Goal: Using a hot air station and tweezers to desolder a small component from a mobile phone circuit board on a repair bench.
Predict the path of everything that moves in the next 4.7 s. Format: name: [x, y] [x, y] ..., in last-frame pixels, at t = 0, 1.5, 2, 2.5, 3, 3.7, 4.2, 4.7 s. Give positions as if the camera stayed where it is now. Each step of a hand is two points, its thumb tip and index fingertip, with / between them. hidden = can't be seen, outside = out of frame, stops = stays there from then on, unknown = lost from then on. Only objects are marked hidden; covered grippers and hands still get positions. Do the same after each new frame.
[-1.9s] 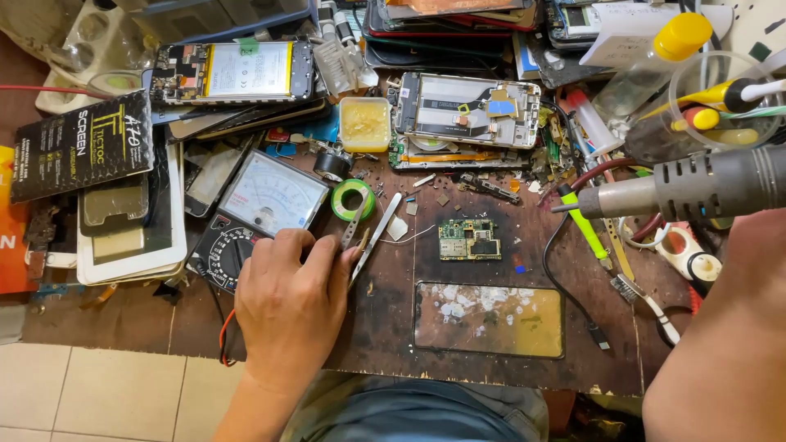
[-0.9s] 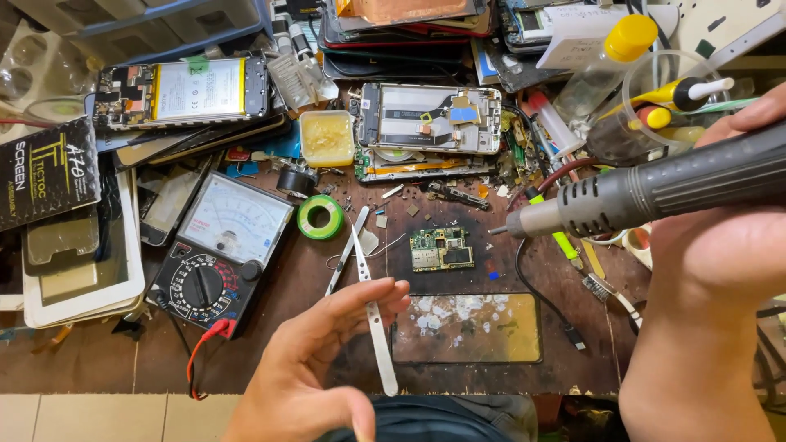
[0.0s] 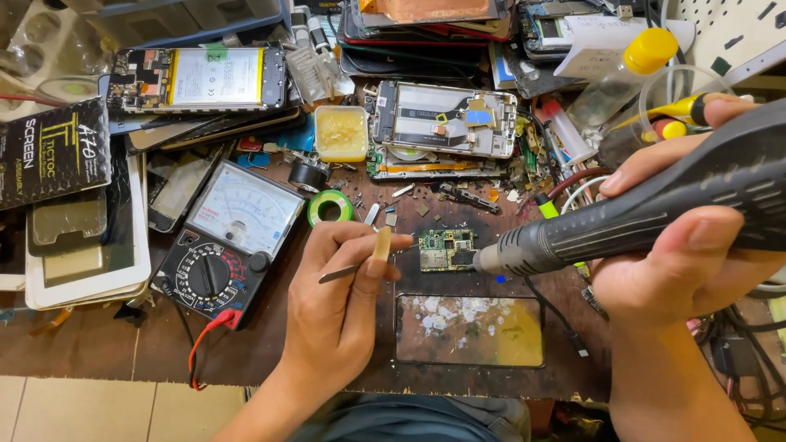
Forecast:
black hot air gun: [651, 211] [638, 214] [633, 214] [632, 215] [631, 215] [606, 229] [586, 237] [575, 192]
flat metal scalpel with perforated handle: [356, 268] [392, 254] [396, 255] [396, 254] [398, 256] [394, 259] [381, 265] [371, 257]
left hand: [374, 261]/[404, 240] [408, 252]/[430, 271] [411, 257]/[433, 273] [410, 255]/[432, 272] [414, 257]/[433, 274] [406, 258]/[426, 274] [391, 265]/[419, 275] [378, 257]/[410, 267]
right hand: [718, 213]/[698, 154] [672, 225]/[630, 213] [666, 230]/[650, 194] [665, 229]/[655, 193] [656, 225]/[616, 214] [663, 248]/[629, 218] [646, 248]/[621, 200] [590, 189]/[601, 144]

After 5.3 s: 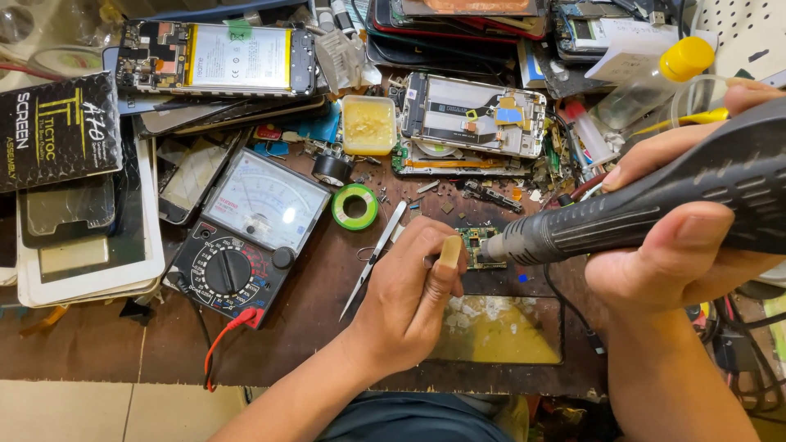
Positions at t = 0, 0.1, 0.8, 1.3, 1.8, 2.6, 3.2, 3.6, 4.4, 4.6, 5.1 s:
flat metal scalpel with perforated handle: [432, 259] [432, 260] [432, 260] [456, 270] [452, 254] [432, 254] [434, 255] [439, 258] [448, 261] stops
left hand: [446, 257]/[458, 274] [447, 255]/[458, 274] [449, 256]/[460, 273] [470, 272]/[472, 270] [466, 257]/[466, 262] [448, 256]/[461, 252] [453, 256]/[460, 252] [455, 257]/[461, 254] [463, 261]/[464, 262] stops
right hand: [703, 201]/[667, 171] [698, 202]/[668, 169] [693, 205]/[656, 179] [692, 204]/[672, 168] [698, 208]/[664, 180] [688, 223]/[615, 214] [704, 212]/[672, 182] [703, 212]/[657, 196] [702, 211]/[668, 184] [703, 212]/[665, 187] [700, 211]/[658, 194]

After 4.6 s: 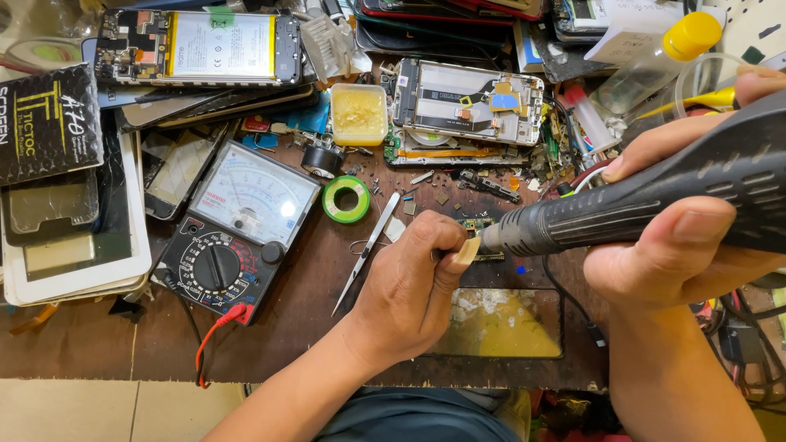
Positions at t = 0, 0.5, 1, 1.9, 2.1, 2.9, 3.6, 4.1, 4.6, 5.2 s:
black hot air gun: [651, 199] [651, 199] [651, 198] [657, 200] [657, 200] [669, 204] [663, 202] [671, 193] [665, 191] [647, 193]
flat metal scalpel with perforated handle: [438, 254] [438, 253] [421, 250] [391, 237] [386, 232] [424, 262] [425, 263] [427, 276] [433, 255] [438, 263]
left hand: [455, 253]/[456, 256] [454, 252]/[458, 252] [438, 249]/[446, 254] [412, 233]/[420, 241] [407, 229]/[412, 236] [449, 257]/[455, 249] [448, 258]/[458, 251] [451, 267]/[455, 266] [440, 263]/[440, 263] [451, 272]/[453, 268]
right hand: [705, 198]/[666, 173] [701, 197]/[659, 181] [691, 193]/[658, 175] [697, 194]/[658, 171] [695, 192]/[672, 165] [707, 199]/[665, 173] [704, 195]/[662, 170] [722, 186]/[691, 166] [736, 192]/[669, 179] [725, 193]/[668, 179]

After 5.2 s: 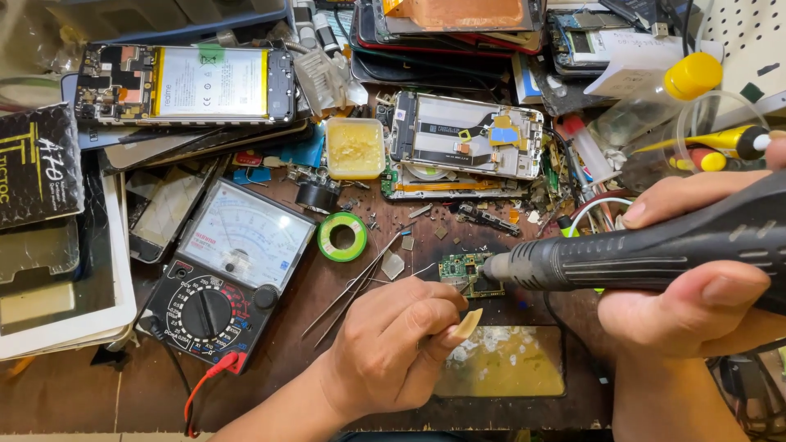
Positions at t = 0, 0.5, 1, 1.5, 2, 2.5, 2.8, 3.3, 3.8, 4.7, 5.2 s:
black hot air gun: [657, 250] [659, 252] [659, 259] [655, 274] [654, 269] [643, 271] [646, 274] [647, 282] [648, 272] [643, 274] [641, 272]
right hand: [743, 267]/[676, 232] [748, 273]/[708, 258] [755, 285]/[728, 188] [743, 303]/[711, 188] [751, 297]/[677, 236] [737, 296]/[661, 266] [740, 300]/[673, 259] [741, 307]/[710, 190] [748, 289]/[666, 267] [733, 290]/[667, 261] [734, 286]/[661, 267]

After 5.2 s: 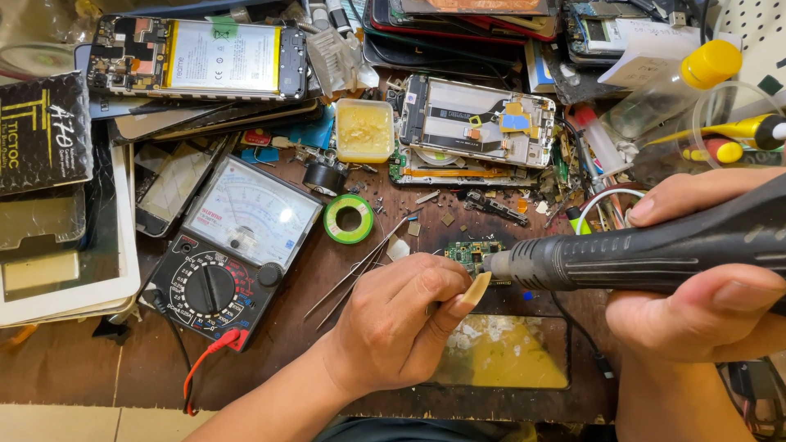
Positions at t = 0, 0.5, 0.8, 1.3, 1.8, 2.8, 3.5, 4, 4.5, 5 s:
black hot air gun: [657, 252] [656, 251] [655, 252] [655, 252] [656, 252] [675, 251] [665, 252] [661, 255] stops
flat metal scalpel with perforated handle: [441, 300] [440, 300] [442, 300] [444, 302] [443, 302] [406, 280] [415, 280] [417, 276] [397, 264] [430, 285]
left hand: [462, 299]/[462, 293] [464, 299]/[464, 293] [465, 300]/[464, 294] [465, 301]/[466, 294] [464, 300]/[465, 295] [431, 276]/[444, 278] [438, 279]/[446, 275] [445, 272]/[447, 274] [422, 262]/[427, 266] [462, 284]/[454, 279]
right hand: [758, 259]/[677, 249] [763, 261]/[676, 253] [756, 259]/[672, 255] [758, 260]/[671, 255] [758, 261]/[669, 256] [773, 260]/[724, 212] [761, 252]/[691, 240] [766, 263]/[730, 209] [761, 264]/[715, 218] [766, 266]/[706, 234]

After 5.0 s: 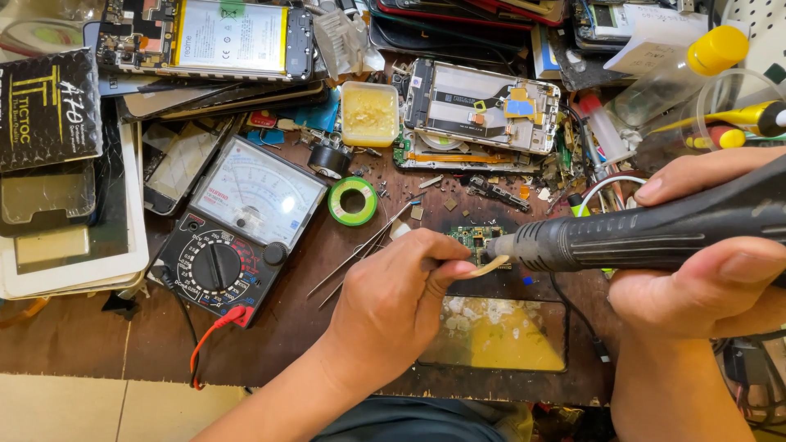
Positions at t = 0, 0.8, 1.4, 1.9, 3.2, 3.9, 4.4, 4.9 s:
black hot air gun: [657, 233] [654, 233] [653, 235] [648, 241] [687, 228] [682, 228] [674, 231] [672, 231]
flat metal scalpel with perforated handle: [434, 264] [394, 239] [408, 261] [400, 260] [407, 269] [410, 272] [415, 280] [422, 284]
left hand: [464, 263]/[456, 259] [419, 237]/[421, 245] [435, 258]/[443, 253] [426, 256]/[431, 256] [435, 264]/[443, 262] [439, 270]/[444, 267] [444, 275]/[446, 274] [447, 280]/[454, 276]
right hand: [761, 239]/[705, 214] [751, 244]/[709, 216] [751, 245]/[706, 212] [743, 254]/[685, 231] [750, 236]/[705, 204] [746, 233]/[703, 194] [726, 232]/[672, 201] [731, 233]/[650, 229]

